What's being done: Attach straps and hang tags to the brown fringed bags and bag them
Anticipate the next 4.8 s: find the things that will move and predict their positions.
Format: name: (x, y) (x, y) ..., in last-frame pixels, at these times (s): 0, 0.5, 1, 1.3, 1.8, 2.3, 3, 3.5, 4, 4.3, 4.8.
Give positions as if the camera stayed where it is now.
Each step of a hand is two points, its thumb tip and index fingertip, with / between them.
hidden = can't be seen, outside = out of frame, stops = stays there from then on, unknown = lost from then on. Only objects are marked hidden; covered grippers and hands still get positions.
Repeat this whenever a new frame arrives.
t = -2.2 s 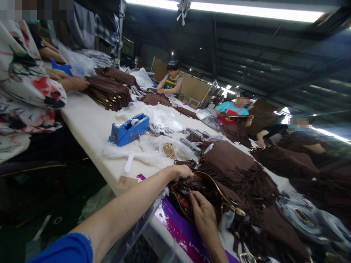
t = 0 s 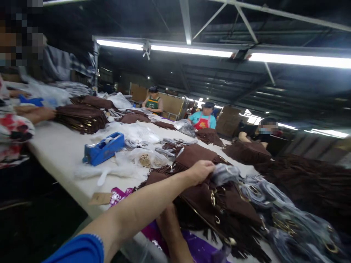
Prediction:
brown fringed bag: (178, 201) (179, 199) (185, 204) (187, 204) (186, 205) (190, 206) (190, 207) (189, 201) (189, 205) stops
coiled plastic-wrapped strap: (225, 174) (149, 169) (151, 177) (150, 178) (144, 178) stops
left hand: (210, 168)/(213, 174) (148, 166)/(148, 170) (148, 173)/(148, 178) (145, 176)/(146, 180) (149, 186)/(154, 183) (159, 186)/(159, 192) (163, 196)/(162, 202) (161, 192)/(160, 200) (160, 189)/(161, 196) (158, 194)/(164, 185) (159, 197)/(165, 187)
right hand: (152, 200)/(148, 204) (153, 197)/(152, 199) (155, 193)/(156, 196) (155, 193)/(156, 195) (157, 193)/(165, 190) (159, 191)/(164, 189) (161, 183)/(164, 190) (162, 190)/(162, 191) (168, 190)/(166, 192) (164, 193)/(163, 196) (162, 194)/(162, 198)

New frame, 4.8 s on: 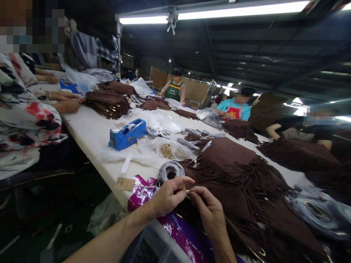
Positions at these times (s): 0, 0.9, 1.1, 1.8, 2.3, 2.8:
brown fringed bag: (227, 216) (224, 214) (215, 216) (191, 196) (212, 205) (207, 200)
coiled plastic-wrapped strap: (171, 172) (171, 172) (171, 172) (210, 207) (208, 200) (198, 212)
left hand: (186, 195)/(194, 185) (183, 196)/(195, 187) (184, 202)/(196, 184) (175, 194)/(178, 194) (177, 180)/(180, 184) (176, 186)/(181, 189)
right hand: (191, 193)/(189, 196) (189, 195)/(186, 199) (196, 176)/(193, 178) (209, 208)/(206, 205) (212, 210)/(207, 215) (211, 200)/(212, 195)

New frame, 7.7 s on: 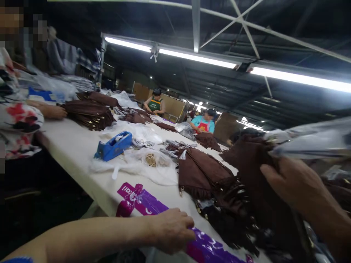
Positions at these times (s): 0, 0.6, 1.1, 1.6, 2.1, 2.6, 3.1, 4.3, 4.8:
brown fringed bag: (230, 219) (203, 214) (186, 196) (148, 168) (148, 168) (148, 168) (148, 168) (148, 168) (204, 213)
brown paper hang tag: hidden hidden hidden hidden hidden hidden (158, 170) (181, 202) (190, 256)
left hand: (188, 253)/(191, 243) (158, 205)/(161, 203) (167, 209)/(164, 209) (149, 164)/(154, 165) (146, 167)/(153, 166) (146, 167)/(151, 169) (169, 164)/(169, 167) (178, 195)/(183, 195) (161, 201)/(162, 203)
right hand: (265, 159)/(262, 167) (175, 224)/(165, 216) unknown

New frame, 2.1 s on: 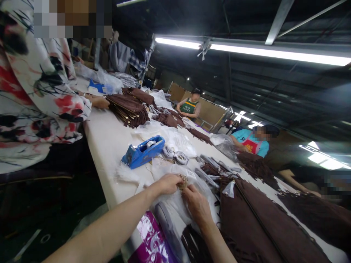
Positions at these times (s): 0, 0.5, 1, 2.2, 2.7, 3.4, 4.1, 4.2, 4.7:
brown fringed bag: (200, 248) (200, 248) (200, 248) (200, 248) outside outside outside outside outside
brown paper hang tag: hidden hidden (198, 212) outside outside outside outside outside outside
left hand: (175, 187)/(183, 188) (175, 188)/(181, 192) (216, 205)/(213, 209) outside outside outside (193, 251)/(198, 258) (193, 247)/(204, 255) (197, 252)/(199, 259)
right hand: (186, 195)/(180, 195) (214, 194)/(214, 199) (236, 195)/(232, 197) unknown

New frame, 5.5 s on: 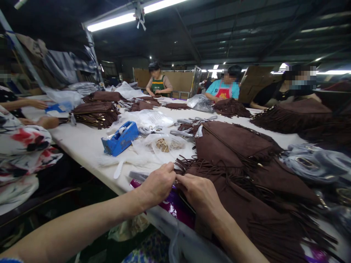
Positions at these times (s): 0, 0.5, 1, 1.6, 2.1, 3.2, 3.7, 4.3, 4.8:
brown fringed bag: (241, 210) (227, 197) (224, 194) (225, 195) (220, 194) (228, 197) (228, 194) (228, 199) (220, 195)
brown paper hang tag: (203, 228) hidden hidden hidden hidden hidden (181, 192) (159, 185) (144, 180)
left hand: (170, 181)/(172, 185) (166, 192)/(172, 191) (171, 187)/(178, 185) (174, 187)/(174, 193) (169, 172)/(170, 175) (172, 178)/(173, 180) (165, 173)/(167, 172) (174, 179)/(179, 178) (139, 172)/(146, 167)
right hand: (180, 182)/(178, 185) (184, 197)/(175, 195) (185, 197)/(175, 195) (183, 197)/(176, 195) (172, 176)/(174, 183) (177, 176)/(180, 184) (187, 188)/(181, 177) (172, 184)/(171, 185) (177, 185)/(176, 185)

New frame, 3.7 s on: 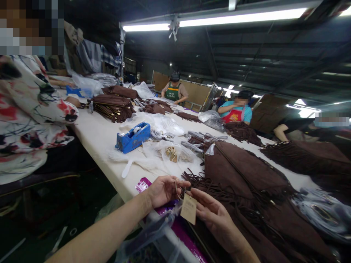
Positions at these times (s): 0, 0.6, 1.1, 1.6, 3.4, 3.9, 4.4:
brown fringed bag: (241, 226) (238, 230) (229, 223) hidden (212, 205) stops
brown paper hang tag: (189, 209) (166, 194) (151, 185) (151, 181) stops
coiled plastic-wrapped strap: (321, 212) (321, 212) (321, 212) hidden hidden (252, 213) (252, 213)
left hand: (176, 184)/(178, 184) (184, 193)/(188, 192) (149, 176)/(155, 172) (138, 160)/(143, 160) (143, 167)/(149, 162) (147, 164)/(151, 161) (147, 165)/(151, 162)
right hand: (200, 208)/(192, 193) (181, 197)/(178, 198) (186, 200)/(184, 199) unknown

